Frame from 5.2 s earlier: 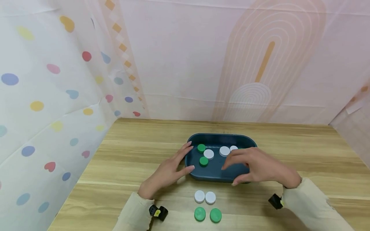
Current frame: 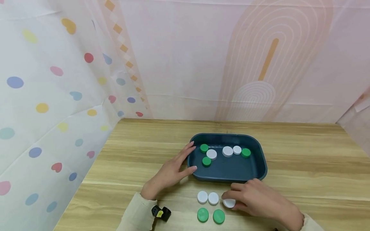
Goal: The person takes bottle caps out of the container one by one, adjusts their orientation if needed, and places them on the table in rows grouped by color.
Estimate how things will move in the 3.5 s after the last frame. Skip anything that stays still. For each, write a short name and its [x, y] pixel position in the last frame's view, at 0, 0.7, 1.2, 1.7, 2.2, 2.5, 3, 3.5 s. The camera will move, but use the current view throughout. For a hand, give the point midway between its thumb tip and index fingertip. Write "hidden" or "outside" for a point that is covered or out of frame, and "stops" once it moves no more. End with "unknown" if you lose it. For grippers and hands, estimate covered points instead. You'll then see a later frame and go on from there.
right hand: [218, 203] [215, 203] [214, 201] [213, 199] [214, 198] [215, 198] [216, 202] [215, 188]

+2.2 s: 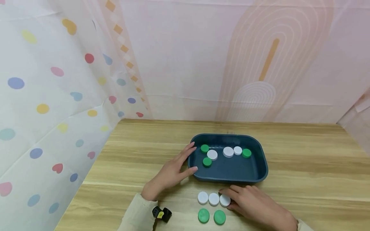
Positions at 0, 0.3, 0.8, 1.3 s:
right hand: [215, 199] [215, 199] [217, 203] [216, 189]

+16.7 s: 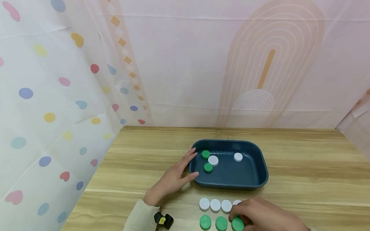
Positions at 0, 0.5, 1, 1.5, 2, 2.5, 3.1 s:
right hand: [224, 227] [223, 227] [224, 226] [224, 226] [225, 226] [233, 206] [232, 173]

